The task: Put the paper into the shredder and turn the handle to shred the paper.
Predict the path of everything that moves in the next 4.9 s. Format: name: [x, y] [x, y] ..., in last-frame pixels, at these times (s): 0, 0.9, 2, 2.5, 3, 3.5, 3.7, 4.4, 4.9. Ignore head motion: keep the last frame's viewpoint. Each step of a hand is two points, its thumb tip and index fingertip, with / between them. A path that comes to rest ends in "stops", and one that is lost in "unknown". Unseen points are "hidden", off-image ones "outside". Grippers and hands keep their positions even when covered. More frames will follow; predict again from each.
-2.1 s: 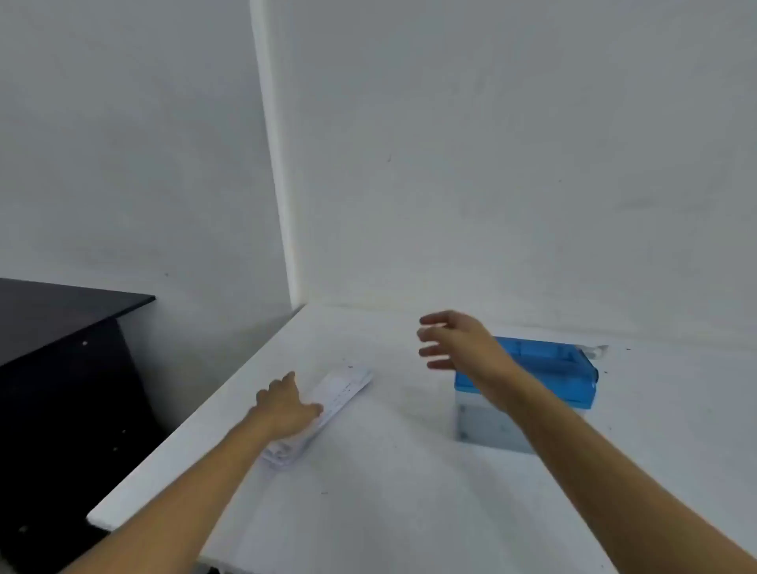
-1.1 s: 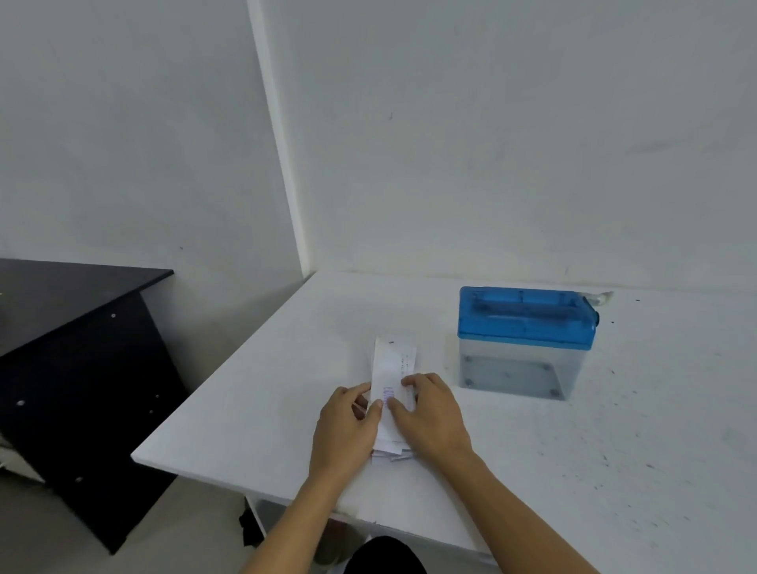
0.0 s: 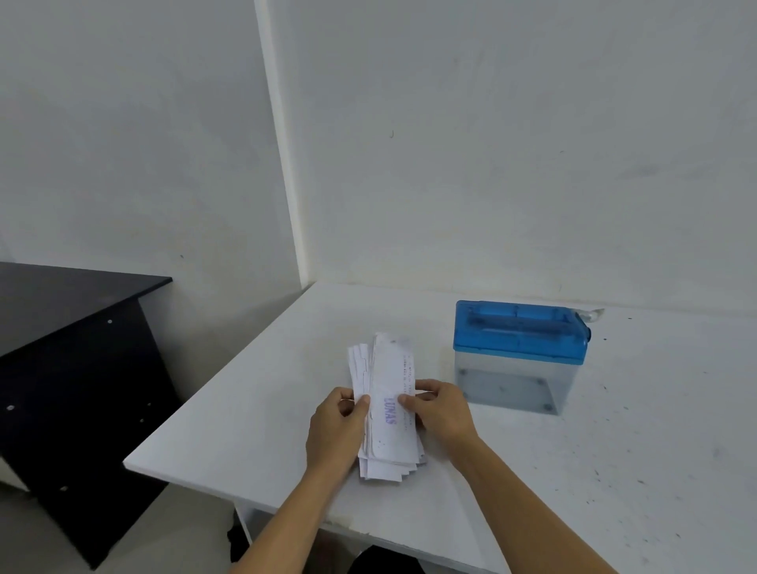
stack of white paper strips: [383, 412] [373, 419] [366, 428] [389, 430] stops
white paper strips with purple stamp: [392, 402] [389, 383] [407, 356] [408, 359] [378, 377] [411, 341] [457, 327] [530, 259] [502, 282]
left hand: [364, 394]/[362, 400] [365, 380]/[366, 409] [337, 399]/[321, 417] [334, 373]/[319, 376] [355, 339]/[371, 344] [387, 294]/[405, 297] [450, 298]/[451, 292] [504, 247]/[503, 247] [482, 298]/[484, 283]
right hand: [398, 395]/[404, 389] [401, 380]/[400, 378] [402, 363]/[394, 357] [404, 362]/[402, 347] [392, 387]/[383, 353] [415, 347]/[407, 347] [459, 326]/[444, 331] [509, 272]/[509, 272] [500, 300]/[505, 299]

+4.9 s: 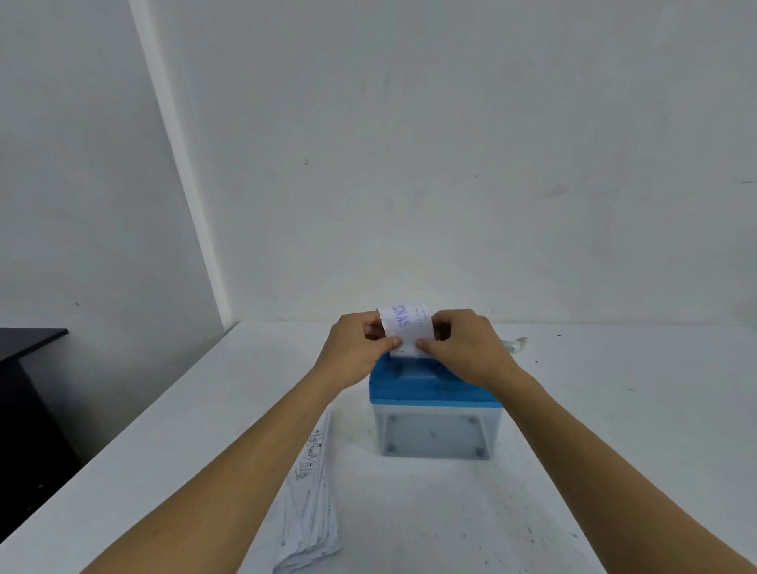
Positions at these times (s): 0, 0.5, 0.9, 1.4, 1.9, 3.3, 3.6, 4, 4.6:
white paper strips with purple stamp: [407, 328] [410, 335] [409, 340] [410, 344] [412, 390] stops
shredder crank handle: [512, 346] [512, 346] [505, 360] [509, 371] [509, 414] [543, 456] [555, 411] [523, 379] [540, 462]
left hand: [399, 339]/[400, 322] [404, 342]/[409, 329] [401, 344]/[404, 331] [397, 344]/[402, 330] [439, 372]/[408, 340] [454, 423]/[411, 381] [454, 424]/[412, 375] [452, 422]/[413, 365] [452, 416]/[403, 368]
right hand: [418, 339]/[424, 337] [426, 333]/[432, 343] [526, 381]/[484, 341] [496, 387]/[484, 377] [500, 449]/[513, 435] [542, 467]/[548, 487] [535, 427]/[551, 442] [499, 350]/[516, 359] [532, 428]/[539, 486]

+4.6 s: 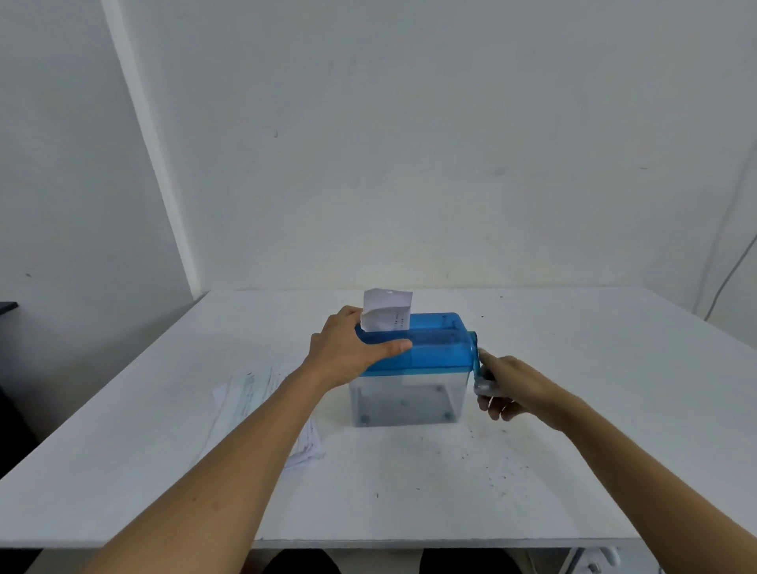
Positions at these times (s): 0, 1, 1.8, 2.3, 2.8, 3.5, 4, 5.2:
shredder crank handle: [480, 378] [474, 342] [483, 318] [468, 314] [475, 352] [479, 312] [473, 328] [476, 330]
left hand: [414, 339]/[372, 313] [415, 343]/[384, 316] [417, 342]/[388, 315] [415, 343]/[388, 314] [414, 341]/[387, 313] [410, 345]/[384, 313] [406, 339]/[385, 310] [282, 429]/[255, 408]
right hand: [475, 352]/[479, 393] [459, 328]/[457, 342] [470, 300]/[488, 325] [453, 285]/[461, 299] [470, 356]/[465, 365] [476, 296]/[481, 310] [465, 315]/[466, 331] [278, 410]/[293, 401]

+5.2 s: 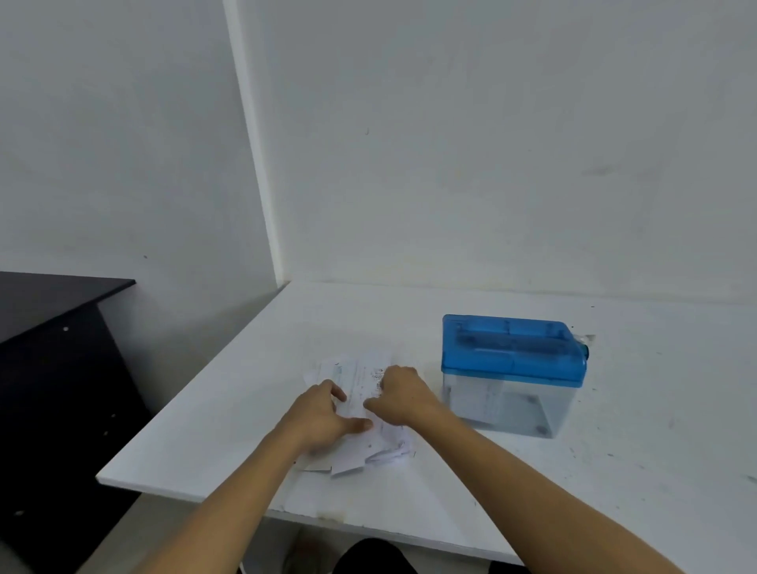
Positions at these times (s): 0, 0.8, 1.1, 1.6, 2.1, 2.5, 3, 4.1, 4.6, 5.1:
white paper strips with black print: [373, 385] [371, 372] [378, 355] [370, 361] [365, 347] [370, 353] [368, 363] [391, 294] [471, 235] [482, 245]
left hand: [372, 422]/[344, 398] [351, 412]/[338, 396] [354, 412]/[336, 390] [346, 362]/[354, 370] [344, 372]/[343, 387] [343, 350]/[354, 365] [363, 364]/[359, 378] [376, 284]/[388, 284] [471, 242]/[478, 237] [483, 262]/[479, 275]
right hand: [367, 402]/[380, 395] [381, 367]/[387, 369] [392, 343]/[395, 345] [380, 345]/[383, 344] [379, 339]/[380, 342] [380, 339]/[384, 338] [374, 358]/[376, 359] [411, 290]/[393, 274] [492, 272]/[492, 276] [500, 272]/[492, 286]

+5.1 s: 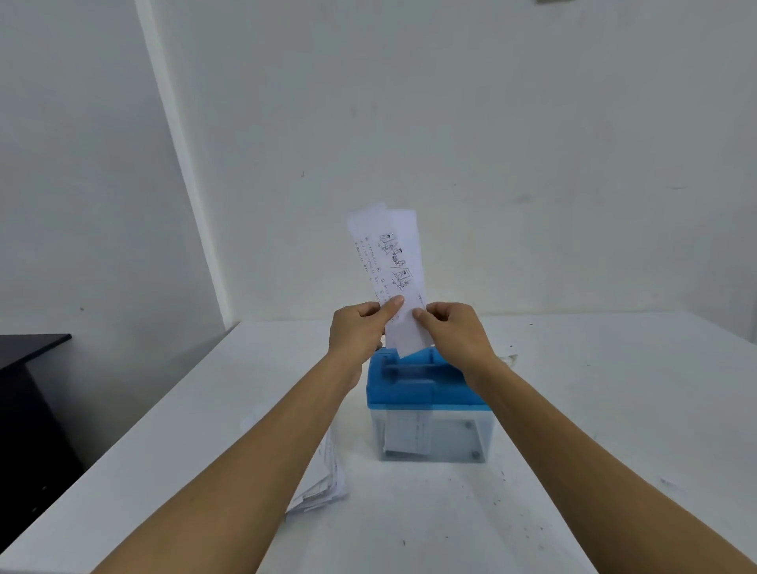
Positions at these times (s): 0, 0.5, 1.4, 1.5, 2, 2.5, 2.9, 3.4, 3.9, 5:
white paper strips with black print: [396, 279] [412, 322] [402, 324] [404, 328] [408, 340] [407, 346] [405, 350] [405, 352] [396, 350] [396, 350]
shredder crank handle: [510, 360] [510, 360] [510, 360] [510, 360] [510, 360] [504, 364] [499, 367] [499, 377] [512, 413] [506, 380]
left hand: [398, 295]/[398, 308] [412, 313]/[420, 320] [404, 334]/[399, 341] [400, 332]/[398, 333] [393, 341]/[394, 332] [399, 343]/[399, 332] [397, 346]/[397, 339] [395, 345]/[396, 346] [428, 363]/[407, 347] [431, 369]/[408, 348]
right hand: [416, 304]/[411, 317] [438, 294]/[428, 297] [408, 303]/[408, 313] [409, 311]/[409, 320] [419, 339]/[420, 331] [446, 319]/[444, 318] [507, 376]/[490, 354] [501, 375]/[481, 381] [490, 377]/[486, 382] [490, 363]/[485, 377]

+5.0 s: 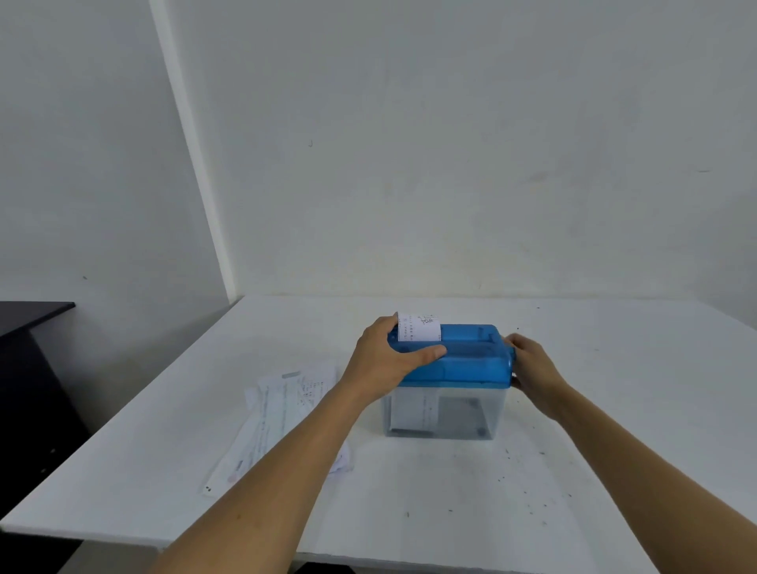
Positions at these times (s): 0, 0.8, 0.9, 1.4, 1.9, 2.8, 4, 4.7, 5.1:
shredder crank handle: [513, 361] [531, 369] [530, 350] [510, 339] [516, 399] [506, 330] [522, 324] [513, 365] [517, 404]
right hand: [499, 344]/[494, 357] [522, 384]/[540, 393] [522, 354]/[535, 356] [494, 315]/[496, 331] [513, 375]/[510, 416] [495, 295]/[498, 315] [510, 300]/[525, 300] [504, 351]/[496, 366] [510, 392]/[510, 417]

